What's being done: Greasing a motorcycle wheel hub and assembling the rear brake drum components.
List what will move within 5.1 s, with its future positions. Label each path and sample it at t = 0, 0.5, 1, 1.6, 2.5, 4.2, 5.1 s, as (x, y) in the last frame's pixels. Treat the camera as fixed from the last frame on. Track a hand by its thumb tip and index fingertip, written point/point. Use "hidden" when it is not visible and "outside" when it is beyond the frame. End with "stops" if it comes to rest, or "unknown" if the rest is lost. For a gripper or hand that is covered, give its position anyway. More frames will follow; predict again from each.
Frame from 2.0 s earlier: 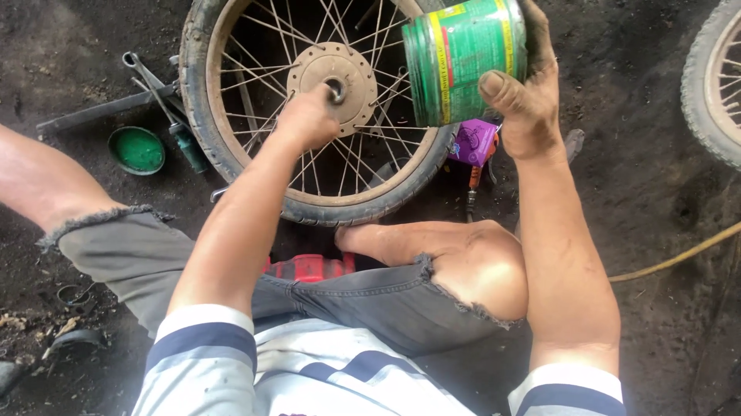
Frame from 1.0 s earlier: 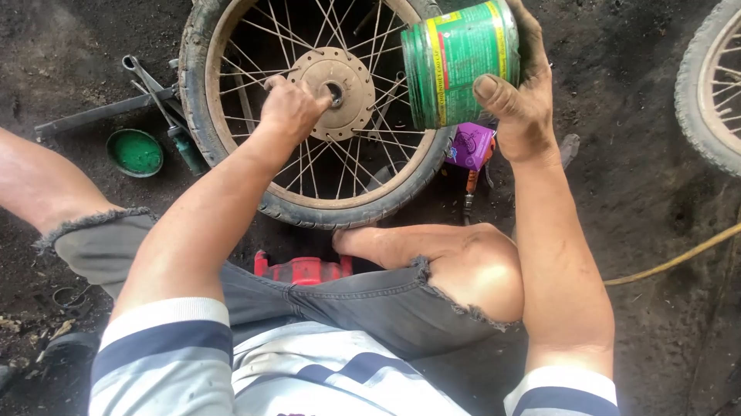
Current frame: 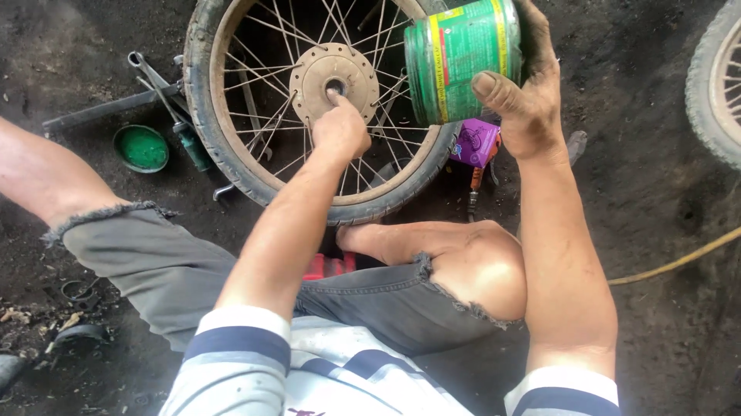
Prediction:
green grease can: (463, 61) (468, 69) (478, 65) (438, 87) (61, 111) stops
left hand: (351, 135)/(326, 91) (339, 133)/(344, 95) (330, 133)/(339, 88) (400, 180)/(322, 78) (157, 74)/(64, 69) (166, 127)/(94, 94) (382, 190)/(361, 136)
right hand: (476, 89)/(507, 2) (479, 93)/(509, 4) (479, 90)/(509, 1) (453, 59)/(426, 53) (417, 60)/(426, 46) (509, 136)/(512, 118) (700, 240)/(583, 157)

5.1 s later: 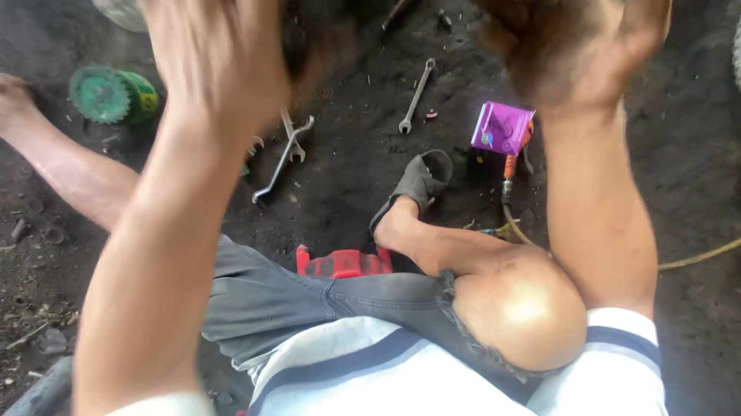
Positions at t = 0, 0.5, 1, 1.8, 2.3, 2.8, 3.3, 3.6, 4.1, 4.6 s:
spoked motorcycle wheel: hidden hidden (248, 25) (253, 30) (387, 20) (362, 79) (342, 84) stops
purple parts box: (502, 128) (502, 128) (487, 133) (458, 97) stops
orange air blow gun: (511, 164) (511, 164) (511, 164) (511, 164) (527, 128) (511, 135) stops
right hand: outside (579, 68)/(580, 58) (465, 149)/(510, 123) (494, 127)/(511, 120) (524, 132)/(526, 137) (388, 110)/(383, 109) (367, 103)/(366, 90) (364, 100)/(367, 91) (352, 86)/(355, 81) (342, 101)/(345, 82)

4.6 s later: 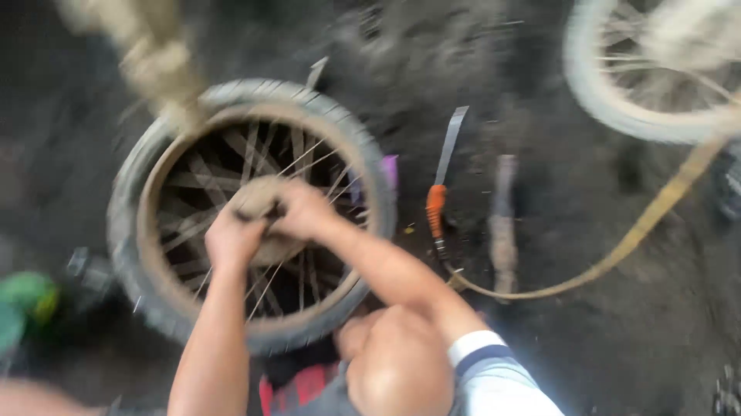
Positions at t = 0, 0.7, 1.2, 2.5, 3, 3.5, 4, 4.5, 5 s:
spoked motorcycle wheel: (257, 216) (257, 216) (257, 216) (257, 216) (257, 216) (286, 172) (232, 163) (197, 171) (197, 171)
left hand: (263, 225)/(247, 214) (285, 202)/(273, 188) (271, 215)/(251, 197) (277, 232)/(273, 202) (283, 259)/(268, 225) (303, 302)/(312, 252) (336, 248)/(327, 229) outside (368, 29)/(384, 10)
right hand: (275, 220)/(273, 198) (310, 199)/(309, 185) (289, 222)/(290, 204) (279, 201)/(287, 190) (297, 204)/(299, 191) (405, 199)/(393, 194) (427, 126)/(427, 118) (432, 85)/(439, 81) (432, 90)/(439, 87)

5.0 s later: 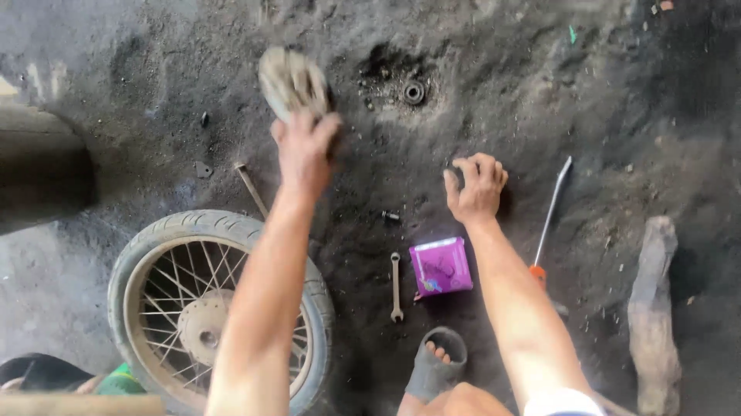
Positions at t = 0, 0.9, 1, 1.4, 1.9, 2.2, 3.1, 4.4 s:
round drum brake plate: (295, 88) (348, 346) (339, 347) outside outside outside outside (325, 367)
curved brake shoe: hidden hidden hidden (274, 350) (273, 353) (284, 370) (270, 296) (417, 364)
left hand: (330, 139)/(335, 120) outside outside outside outside outside outside outside
right hand: (442, 172)/(455, 165) outside outside outside outside outside outside outside

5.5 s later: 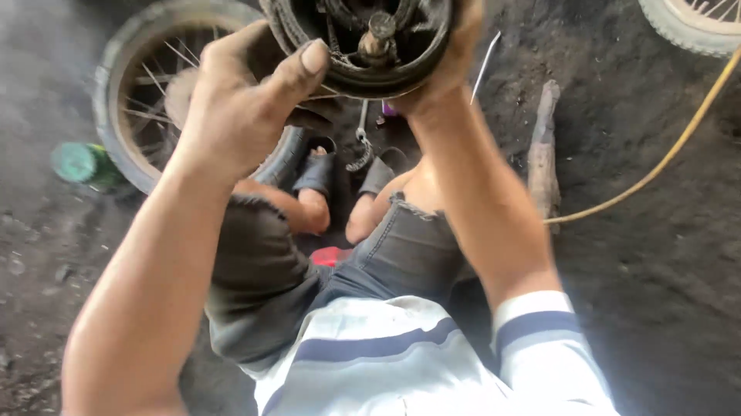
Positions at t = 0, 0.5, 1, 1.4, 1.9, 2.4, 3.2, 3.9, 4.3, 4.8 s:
purple parts box: (390, 109) (390, 109) (390, 109) (390, 109) (387, 99) (365, 75) (342, 18) (384, 55) (314, 33) (406, 78)
round drum brake plate: (361, 29) (292, 79) (307, 104) (313, 110) (288, 133) (281, 115) (317, 150) (299, 208) stops
red plastic stool: (329, 257) (353, 276) (387, 251) (381, 224) (381, 224) hidden hidden hidden hidden hidden
left hand: (314, 48)/(315, 57) (204, 109)/(222, 122) (243, 127)/(256, 120) (225, 127)/(247, 111) (238, 150)/(244, 158) (244, 150)/(239, 139) (268, 175)/(274, 166) (198, 169)/(142, 110) (322, 107)/(294, 71) (303, 82)/(310, 27)
right hand: outside (479, 197)/(482, 198) (544, 173)/(539, 160) (497, 111)/(505, 121) (381, 117)/(414, 93) (373, 71)/(381, 71) (399, 17)/(355, 2) (396, 101)/outside (372, 111)/outside (416, 97)/(416, 46)

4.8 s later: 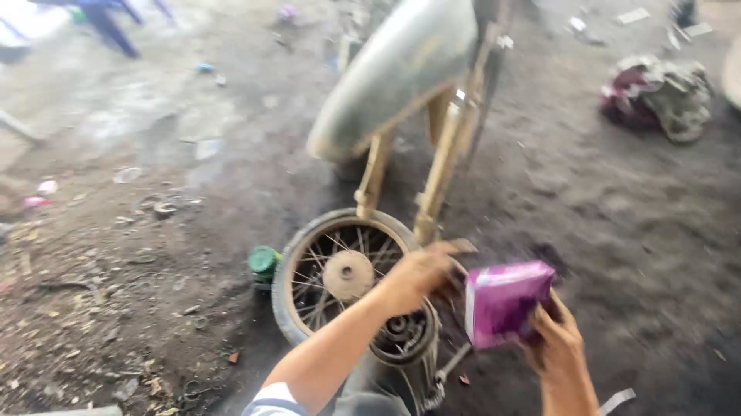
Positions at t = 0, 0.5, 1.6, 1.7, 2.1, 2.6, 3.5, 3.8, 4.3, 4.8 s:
purple parts box: (508, 304) (506, 316) (499, 302) (489, 303) (520, 308) (518, 325) (548, 264) (557, 261) (553, 268) (537, 278)
left hand: (449, 270)/(467, 250) (491, 314)/(494, 294) (407, 290)/(390, 273) (431, 291)/(427, 275) (495, 320)/(500, 276) (531, 300)/(559, 269) (531, 301)/(519, 276) (527, 288)/(524, 269) (552, 280)/(546, 260) (551, 276)/(562, 256)
right hand: (512, 325)/(527, 295) (527, 293)/(513, 283) (521, 279)/(504, 278) (515, 280)/(503, 278) (538, 282)/(541, 280) (532, 301)/(526, 276) (574, 275)/(566, 264) (584, 263)/(558, 259) (499, 252)/(483, 245) (549, 270)/(533, 260)

